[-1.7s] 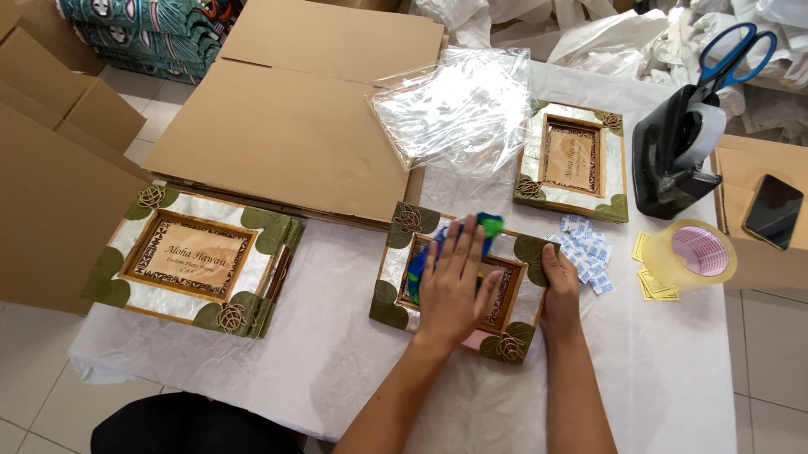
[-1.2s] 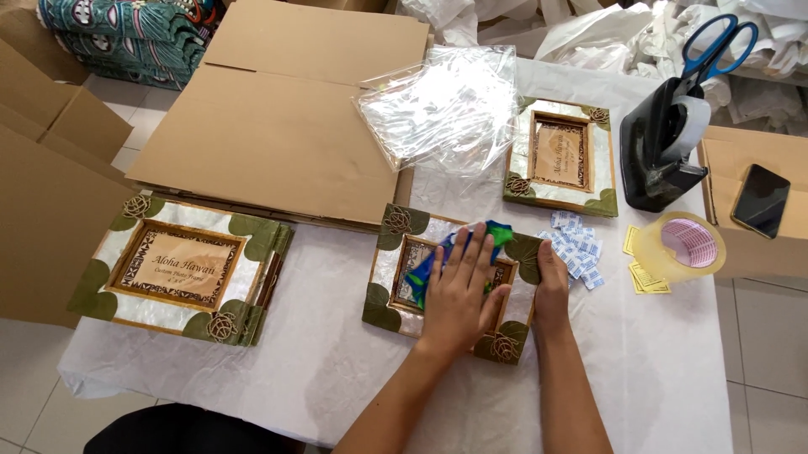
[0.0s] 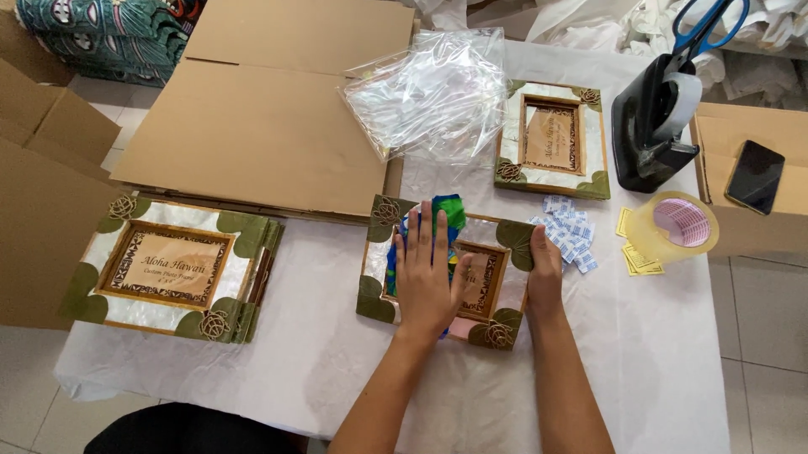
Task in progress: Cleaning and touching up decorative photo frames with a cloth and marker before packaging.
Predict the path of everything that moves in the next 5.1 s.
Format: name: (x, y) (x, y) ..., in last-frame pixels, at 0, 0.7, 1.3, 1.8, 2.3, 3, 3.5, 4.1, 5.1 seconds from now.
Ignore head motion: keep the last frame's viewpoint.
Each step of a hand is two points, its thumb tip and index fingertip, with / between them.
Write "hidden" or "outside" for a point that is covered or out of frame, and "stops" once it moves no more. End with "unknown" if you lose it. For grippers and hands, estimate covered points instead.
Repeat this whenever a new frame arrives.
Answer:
green-cornered pearl photo frame: (446, 272) (446, 272) (445, 270) (446, 268) (448, 267) (447, 268) (464, 251) (465, 240) (465, 240)
blue and green patterned cloth: (429, 242) (458, 251) (429, 238) (479, 251) (488, 268) (476, 292) (487, 291) (484, 297) (492, 277)
left hand: (471, 253)/(444, 210) (503, 276)/(495, 229) (462, 247)/(439, 206) (516, 270)/(522, 231) (537, 296)/(540, 257) (530, 320)/(528, 274) (536, 327)/(540, 284) (526, 341)/(531, 302) (528, 299)/(542, 279)
right hand: (539, 224)/(503, 238) (543, 222)/(504, 240) (546, 228)/(508, 243) (546, 224)/(511, 245) (558, 225)/(524, 245) (559, 227)/(511, 226) (566, 212)/(548, 246) (564, 219)/(546, 212) (576, 222)/(552, 212)

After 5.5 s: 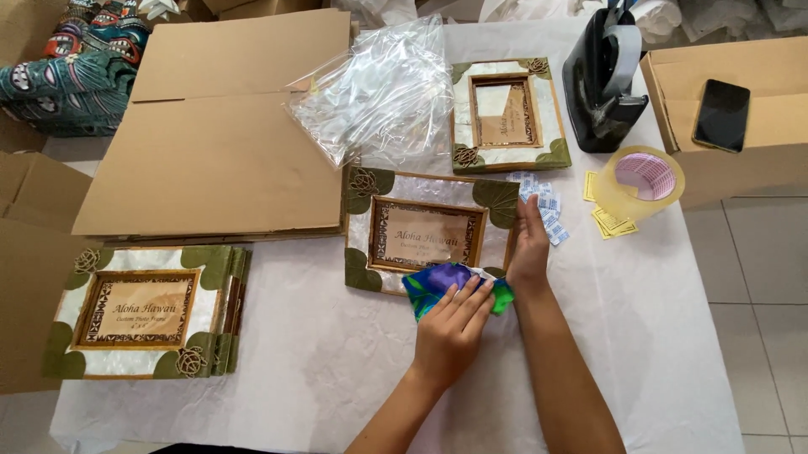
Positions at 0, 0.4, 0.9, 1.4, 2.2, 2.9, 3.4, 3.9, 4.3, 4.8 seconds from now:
blue and green patterned cloth: (452, 288) (444, 304) (418, 305) (431, 306) (349, 296) (344, 297) (347, 296) (373, 308) (368, 285) (370, 280)
left hand: (482, 304)/(493, 299) (475, 321)/(482, 315) (445, 321)/(454, 304) (473, 337)/(473, 304) (393, 312)/(364, 278) (370, 301)/(367, 279) (383, 303)/(371, 271) (366, 297)/(374, 276) (361, 322)/(363, 294) (351, 284)/(354, 284)
right hand: (534, 199)/(510, 190) (536, 199)/(504, 186) (535, 199)/(501, 186) (536, 200)/(507, 188) (522, 196)/(503, 185) (522, 195)/(501, 185) (523, 196)/(503, 184) (521, 194)/(497, 185) (520, 187)/(494, 176) (517, 200)/(494, 185)

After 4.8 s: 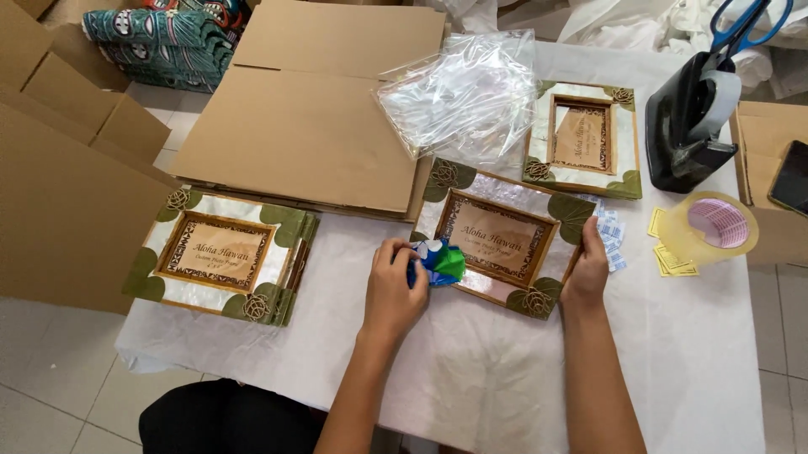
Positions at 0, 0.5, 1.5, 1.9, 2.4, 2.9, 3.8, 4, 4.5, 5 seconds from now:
blue and green patterned cloth: (436, 264) (448, 228) (430, 236) (435, 238) (427, 233) (437, 208) (430, 207) (434, 197) (427, 209) (432, 206)
left hand: (418, 264)/(419, 264) (435, 220)/(443, 207) (421, 237)/(432, 227) (442, 240)/(436, 226) (424, 240)/(436, 224) (434, 209)/(441, 194) (436, 215)/(444, 199) (439, 205)/(448, 188) (429, 220)/(443, 205) (432, 214)/(444, 203)

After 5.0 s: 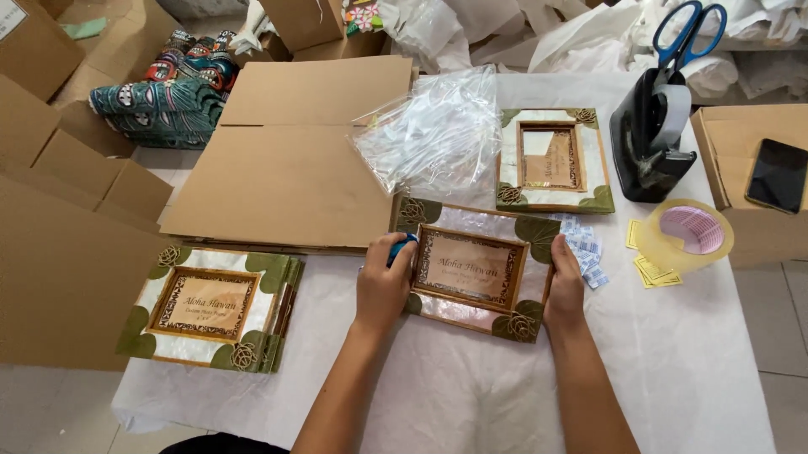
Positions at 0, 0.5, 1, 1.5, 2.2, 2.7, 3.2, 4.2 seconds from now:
blue and green patterned cloth: (403, 248) (395, 261) (398, 251) (396, 246) (390, 296) (396, 259) (402, 266) (405, 231)
left hand: (404, 256)/(414, 244) (395, 272)/(410, 257) (398, 262)/(413, 249) (397, 255)/(412, 237) (390, 306)/(407, 292) (387, 265)/(400, 249) (398, 276)/(413, 264) (399, 238)/(409, 226)

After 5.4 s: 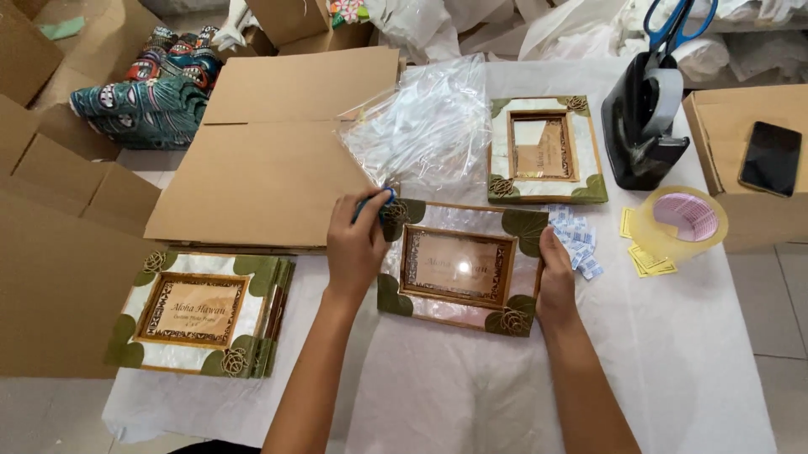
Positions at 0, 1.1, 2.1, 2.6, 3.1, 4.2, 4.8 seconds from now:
blue and green patterned cloth: (376, 202) (381, 312) (427, 319) (474, 326) (421, 321) (473, 323) (398, 310)
left hand: (372, 213)/(390, 193) (385, 327)/(396, 305) (429, 328)/(438, 312) (473, 331)/(488, 315) (420, 326)/(429, 303) (462, 331)/(480, 309) (390, 317)/(393, 290)

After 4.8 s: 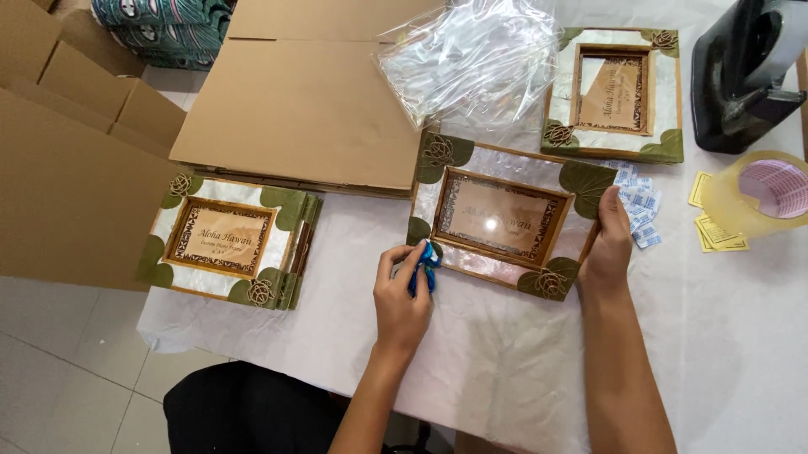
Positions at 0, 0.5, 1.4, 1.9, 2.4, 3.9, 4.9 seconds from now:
blue and green patterned cloth: (427, 262) (418, 242) (416, 217) (412, 224) (417, 238) (453, 237) (490, 216)
left hand: (417, 268)/(424, 241) (414, 250)/(426, 223) (413, 231)/(433, 216) (400, 233)/(423, 218) (409, 260)/(424, 230) (487, 275)/(457, 232) (531, 250)/(496, 205)

